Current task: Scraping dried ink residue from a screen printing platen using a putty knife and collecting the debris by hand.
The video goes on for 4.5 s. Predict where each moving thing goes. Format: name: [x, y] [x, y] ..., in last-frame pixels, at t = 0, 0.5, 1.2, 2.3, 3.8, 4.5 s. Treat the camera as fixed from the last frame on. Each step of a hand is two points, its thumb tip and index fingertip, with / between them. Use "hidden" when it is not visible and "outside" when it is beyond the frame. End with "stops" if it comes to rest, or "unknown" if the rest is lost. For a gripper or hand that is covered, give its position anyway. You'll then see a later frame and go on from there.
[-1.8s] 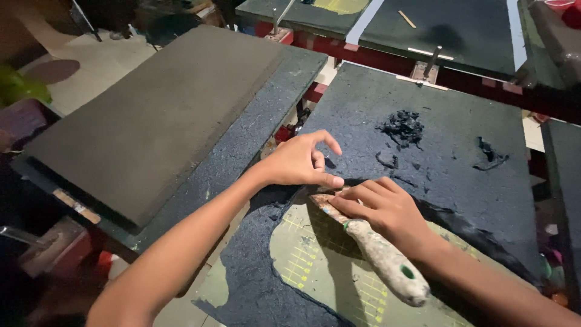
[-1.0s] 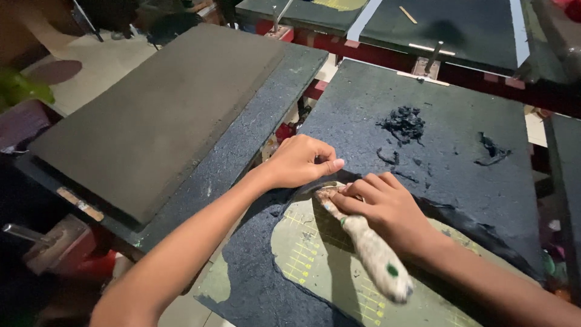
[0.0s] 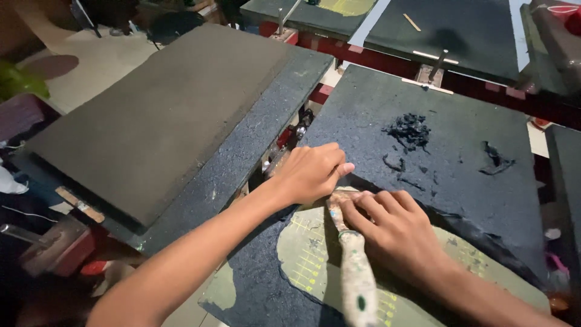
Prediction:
putty knife with paint-stained white handle: [352, 247] [350, 247] [346, 247] [342, 234] [350, 286] [405, 282]
left hand: [350, 166]/[331, 170] [349, 164]/[329, 168] [349, 163]/[329, 168] [391, 188]/[412, 159] [436, 212]/[421, 205] [462, 179]/[427, 171]
right hand: [350, 215]/[345, 205] [356, 213]/[349, 203] [355, 215]/[352, 206] [365, 205]/[368, 211] [396, 266]/[383, 262] [408, 258]/[390, 241]

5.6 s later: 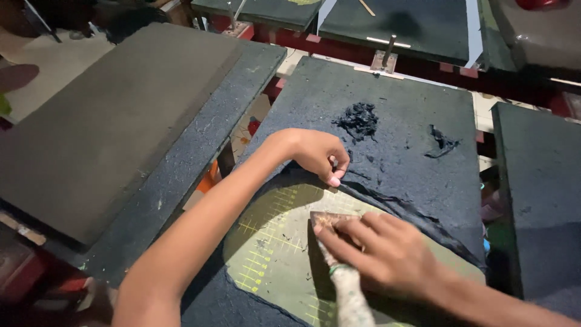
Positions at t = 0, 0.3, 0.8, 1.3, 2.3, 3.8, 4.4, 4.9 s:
putty knife with paint-stained white handle: [343, 274] [337, 277] [319, 282] [332, 256] [394, 288] [395, 298] [414, 280] [400, 289]
left hand: [337, 184]/[330, 180] [337, 182]/[330, 180] [335, 181]/[329, 179] [337, 183]/[330, 180] [435, 214]/[397, 203] [435, 199]/[391, 195] [432, 194]/[395, 202] [433, 191]/[396, 197]
right hand: [336, 242]/[323, 226] [339, 251]/[321, 232] [309, 315]/[305, 268] [344, 229]/[328, 208] [392, 253]/[382, 250] [356, 277]/[387, 289] [372, 247]/[395, 271] [366, 257]/[385, 268]

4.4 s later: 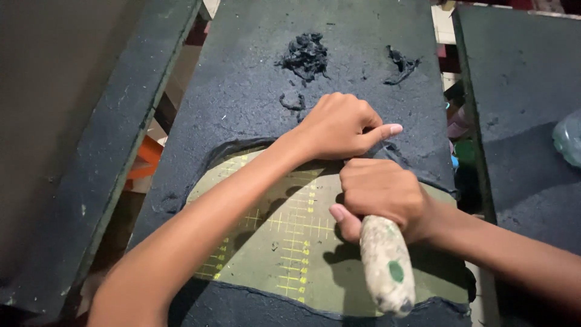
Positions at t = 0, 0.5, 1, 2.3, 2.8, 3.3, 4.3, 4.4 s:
putty knife with paint-stained white handle: [380, 232] [368, 243] [364, 245] [464, 291] outside outside [564, 263] [562, 265]
left hand: [395, 125]/[357, 143] [395, 122]/[357, 137] [392, 120]/[355, 136] [409, 121]/[382, 124] [441, 157]/[431, 147] [422, 177]/[441, 162] [457, 171]/[417, 167] [457, 169]/[415, 167]
right hand: [328, 206]/[361, 224] [325, 218]/[350, 222] [322, 223]/[352, 222] [416, 267]/[454, 268] outside outside [553, 258]/[534, 237] [557, 248]/[536, 241]

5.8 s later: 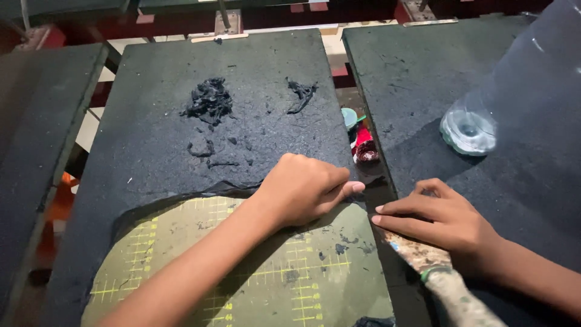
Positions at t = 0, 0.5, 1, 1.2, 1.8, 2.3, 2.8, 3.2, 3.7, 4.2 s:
putty knife with paint-stained white handle: [438, 275] [433, 266] [422, 266] [423, 260] [430, 262] [441, 258] [426, 261] [432, 265] [425, 259] [425, 261]
right hand: [391, 231]/[378, 218] [395, 225]/[373, 216] [395, 215]/[368, 209] [391, 217]/[371, 204] [386, 219]/[370, 212] [388, 216]/[372, 204] [386, 214]/[369, 208] [386, 218]/[367, 212] [385, 214]/[369, 208] [380, 215]/[365, 208]

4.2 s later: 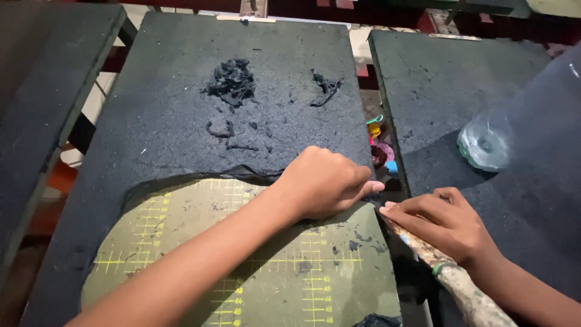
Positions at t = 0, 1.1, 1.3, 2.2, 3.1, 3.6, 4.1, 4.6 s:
putty knife with paint-stained white handle: [440, 268] [444, 268] [437, 266] [435, 262] [457, 257] [438, 259] [437, 264] [450, 261]
right hand: [396, 218]/[386, 209] [400, 221]/[388, 211] [400, 219]/[384, 207] [400, 213]/[384, 204] [401, 211]/[390, 205] [399, 213]/[385, 202] [401, 217]/[382, 208] [405, 216]/[390, 197]

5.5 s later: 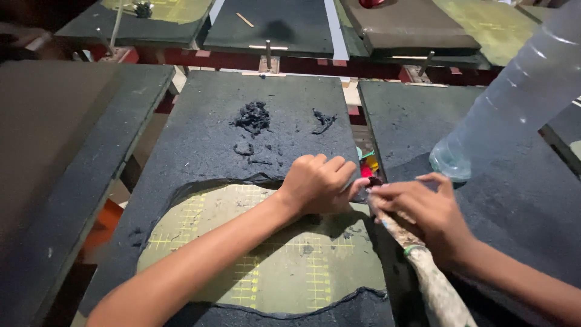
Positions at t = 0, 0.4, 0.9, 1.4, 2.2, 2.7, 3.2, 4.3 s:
putty knife with paint-stained white handle: [416, 253] [433, 254] [356, 165] [347, 167] [350, 165] [380, 145] [392, 199] [339, 252]
left hand: [364, 181]/[342, 178] [377, 161]/[344, 169] [330, 223]/[309, 202] [329, 211]/[311, 206] [322, 207]/[319, 196] [284, 193]/[301, 171] [319, 197]/[316, 175] [329, 195]/[324, 180]
right hand: [382, 212]/[382, 209] [370, 236]/[365, 231] [328, 210]/[346, 211] [344, 217]/[343, 204] [337, 205]/[340, 203] [354, 158]/[359, 167] [355, 193]/[348, 181] [337, 236]/[322, 222]

